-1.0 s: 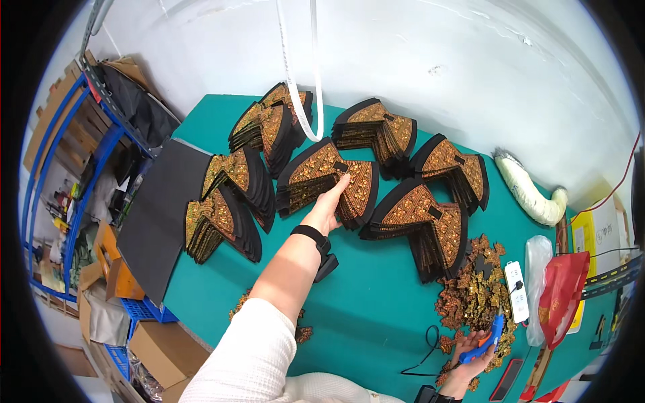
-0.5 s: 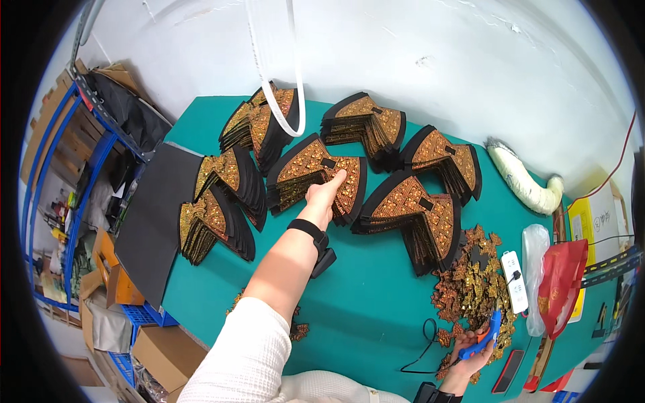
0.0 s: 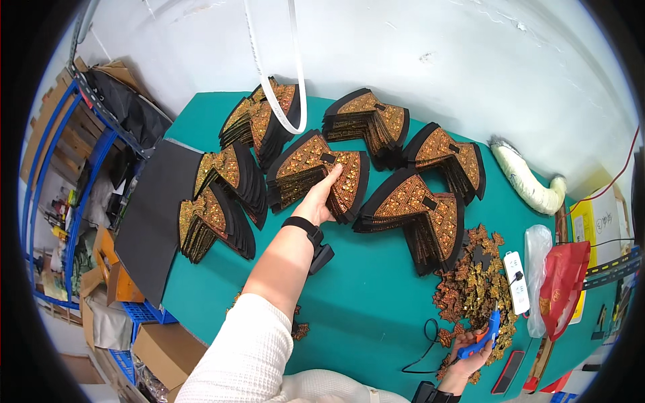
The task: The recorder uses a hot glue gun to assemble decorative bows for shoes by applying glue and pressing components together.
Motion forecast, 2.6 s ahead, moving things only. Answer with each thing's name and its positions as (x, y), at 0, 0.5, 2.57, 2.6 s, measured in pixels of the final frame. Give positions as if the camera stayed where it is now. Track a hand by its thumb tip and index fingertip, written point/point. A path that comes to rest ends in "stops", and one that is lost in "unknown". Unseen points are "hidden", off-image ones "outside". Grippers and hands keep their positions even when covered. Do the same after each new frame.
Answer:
blue hot glue gun: (485, 337) (479, 344) (468, 332) (468, 332)
left hand: (340, 165)/(348, 175) (330, 167)/(330, 184) (287, 129)/(290, 153) (288, 129)/(288, 153)
right hand: (493, 340)/(488, 328) (487, 346)/(483, 332) (356, 232)/(355, 228) (355, 231)/(354, 228)

